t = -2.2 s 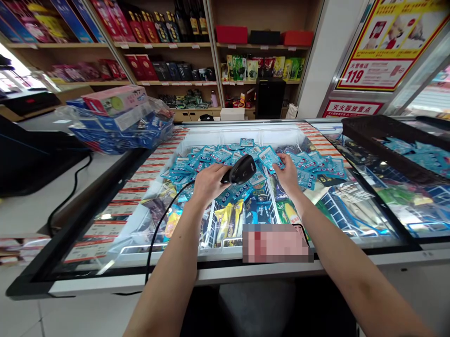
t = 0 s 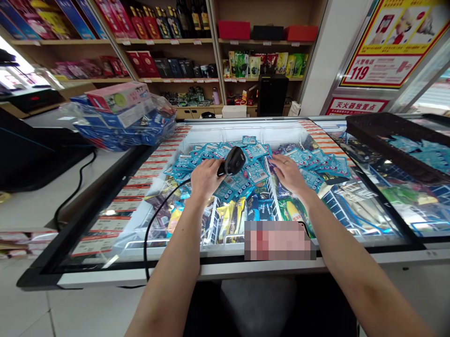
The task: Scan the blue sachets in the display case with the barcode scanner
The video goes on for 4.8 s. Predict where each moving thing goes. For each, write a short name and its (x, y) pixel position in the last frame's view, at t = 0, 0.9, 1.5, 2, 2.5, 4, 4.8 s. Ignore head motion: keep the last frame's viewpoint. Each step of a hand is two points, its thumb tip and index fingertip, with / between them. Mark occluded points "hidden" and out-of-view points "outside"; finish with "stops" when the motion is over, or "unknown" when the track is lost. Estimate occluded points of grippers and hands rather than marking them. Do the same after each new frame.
black corded barcode scanner: (233, 162) (234, 163) (237, 165) (240, 167) (243, 170) (239, 166) (229, 160)
blue sachet: (257, 172) (259, 170) (264, 170) (275, 157) (277, 156) (310, 157) hidden
left hand: (225, 172)/(224, 163) (225, 173)/(225, 164) (227, 175)/(227, 166) (231, 177)/(232, 168) (234, 180)/(235, 169) (230, 176)/(231, 166) (221, 171)/(220, 162)
right hand: (276, 168)/(268, 161) (267, 174)/(263, 171) (270, 172)/(272, 160) (280, 161)/(281, 162) (282, 161)/(287, 161) (315, 158)/(323, 151) (291, 164)/(291, 157)

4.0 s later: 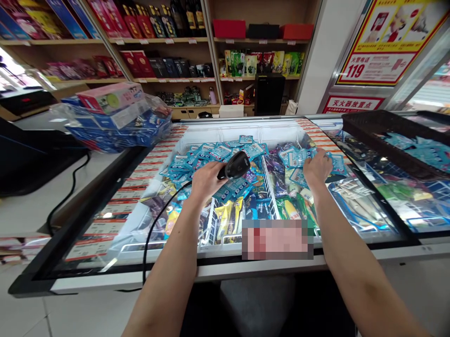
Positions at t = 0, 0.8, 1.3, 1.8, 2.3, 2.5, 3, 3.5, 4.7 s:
black corded barcode scanner: (236, 166) (225, 160) (222, 159) (226, 162) (231, 163) (234, 165) (239, 168) (241, 170) (244, 171)
blue sachet: hidden (234, 182) (234, 182) (248, 179) (262, 166) (266, 161) (272, 157) (270, 158) (266, 160)
left hand: (227, 177)/(227, 166) (217, 171)/(216, 162) (216, 170)/(213, 162) (220, 172)/(218, 163) (223, 174)/(222, 165) (225, 175)/(224, 166) (229, 178)/(230, 168) (232, 179)/(232, 170) (234, 181)/(236, 171)
right hand: (311, 157)/(319, 150) (287, 164)/(288, 156) (256, 186)/(245, 180) (260, 179)/(259, 172) (267, 171)/(269, 160) (274, 164)/(275, 157) (277, 161)/(282, 153) (276, 161)/(280, 155) (271, 163)/(275, 155)

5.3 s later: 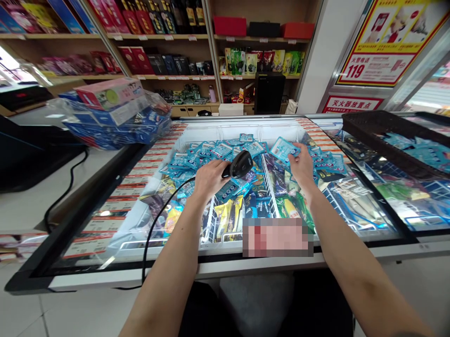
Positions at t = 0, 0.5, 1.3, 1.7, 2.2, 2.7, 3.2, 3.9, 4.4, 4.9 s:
black corded barcode scanner: (240, 165) (234, 162) (230, 161) (228, 159) (225, 158) (225, 159) (226, 157) (242, 161) (247, 165) (249, 169)
blue sachet: (285, 151) (300, 152) hidden hidden hidden hidden hidden hidden hidden hidden
blue sachet: hidden hidden hidden hidden (244, 151) (247, 165) (251, 168) (279, 152) (274, 163) (276, 162)
left hand: (230, 175)/(231, 165) (225, 172)/(225, 162) (221, 171)/(220, 161) (218, 168)/(219, 160) (216, 169)/(217, 159) (216, 169)/(217, 160) (217, 168)/(218, 158) (233, 169)/(235, 159) (236, 174)/(238, 164) (237, 178)/(241, 168)
right hand: (289, 153)/(294, 146) (300, 156)/(303, 147) (290, 156)/(291, 151) (257, 145)/(257, 139) (245, 147)/(244, 142) (250, 158)/(247, 155) (252, 176)/(254, 160) (285, 150)/(290, 141) (278, 155)/(275, 146) (282, 154)/(278, 145)

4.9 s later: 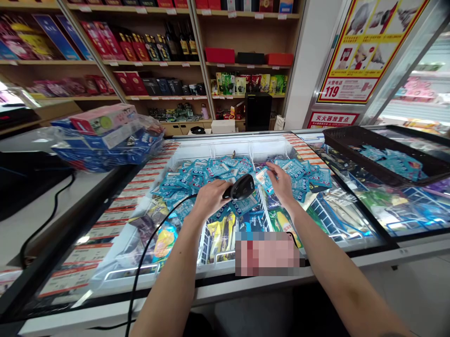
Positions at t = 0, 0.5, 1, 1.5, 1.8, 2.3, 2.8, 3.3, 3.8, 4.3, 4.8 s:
black corded barcode scanner: (241, 187) (243, 187) (243, 188) (231, 181) (226, 180) (224, 180) (228, 181) (234, 184) stops
blue sachet: (266, 180) (268, 179) (269, 178) (293, 168) (297, 171) hidden hidden hidden hidden hidden hidden
blue sachet: hidden hidden hidden (252, 179) (252, 179) (252, 179) (257, 179) (267, 173) (266, 173) (265, 173) (283, 167)
left hand: (229, 197)/(233, 187) (232, 197)/(234, 187) (233, 198)/(235, 187) (221, 192)/(222, 182) (218, 190)/(217, 182) (216, 190)/(216, 181) (220, 192)/(219, 182) (224, 195)/(225, 185) stops
right hand: (270, 172)/(267, 164) (273, 171)/(269, 170) (275, 170)/(270, 168) (293, 166)/(301, 159) (296, 171)/(302, 163) (260, 186)/(256, 184) (260, 184)/(265, 171) (274, 174)/(274, 170) (273, 174)/(274, 171) (273, 175)/(273, 171) (291, 170)/(294, 163)

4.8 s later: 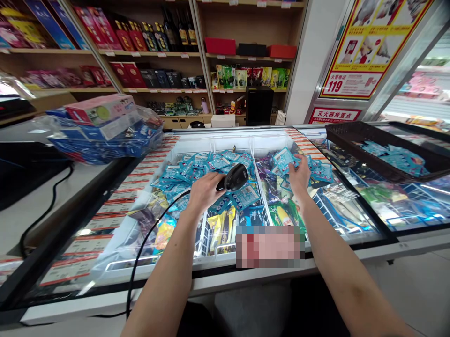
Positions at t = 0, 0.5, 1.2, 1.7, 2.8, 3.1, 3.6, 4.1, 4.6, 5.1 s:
blue sachet: (284, 160) (294, 163) hidden hidden hidden hidden hidden hidden hidden hidden
blue sachet: hidden hidden (249, 189) (252, 188) (255, 180) (264, 169) stops
right hand: (293, 164)/(295, 156) (297, 166)/(304, 159) (261, 179)/(261, 177) (257, 188)/(259, 177) (257, 188)/(264, 176) (271, 173)/(272, 165) stops

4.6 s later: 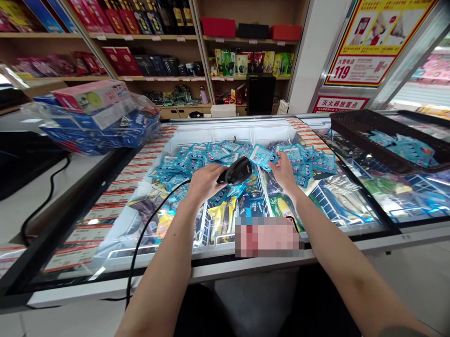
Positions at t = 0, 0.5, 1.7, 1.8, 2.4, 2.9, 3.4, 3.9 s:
black corded barcode scanner: (238, 171) (237, 172) (222, 160) (220, 158) (219, 158) (219, 158) (223, 160) (226, 162)
blue sachet: (263, 157) (263, 158) (291, 155) hidden hidden hidden hidden hidden
blue sachet: hidden hidden hidden hidden (247, 173) (259, 173) (261, 171) (257, 167)
left hand: (226, 180)/(229, 170) (226, 181)/(229, 170) (214, 172)/(213, 163) (213, 171)/(211, 161) (212, 171)/(209, 161) (212, 171)/(210, 162) (215, 172)/(214, 163) (217, 173)/(216, 165)
right hand: (270, 162)/(273, 156) (271, 163)/(273, 156) (285, 159)/(288, 157) (280, 160)/(281, 156) (255, 181)/(255, 176) (269, 170)/(261, 167) (257, 180)/(268, 160) (261, 174)/(265, 167)

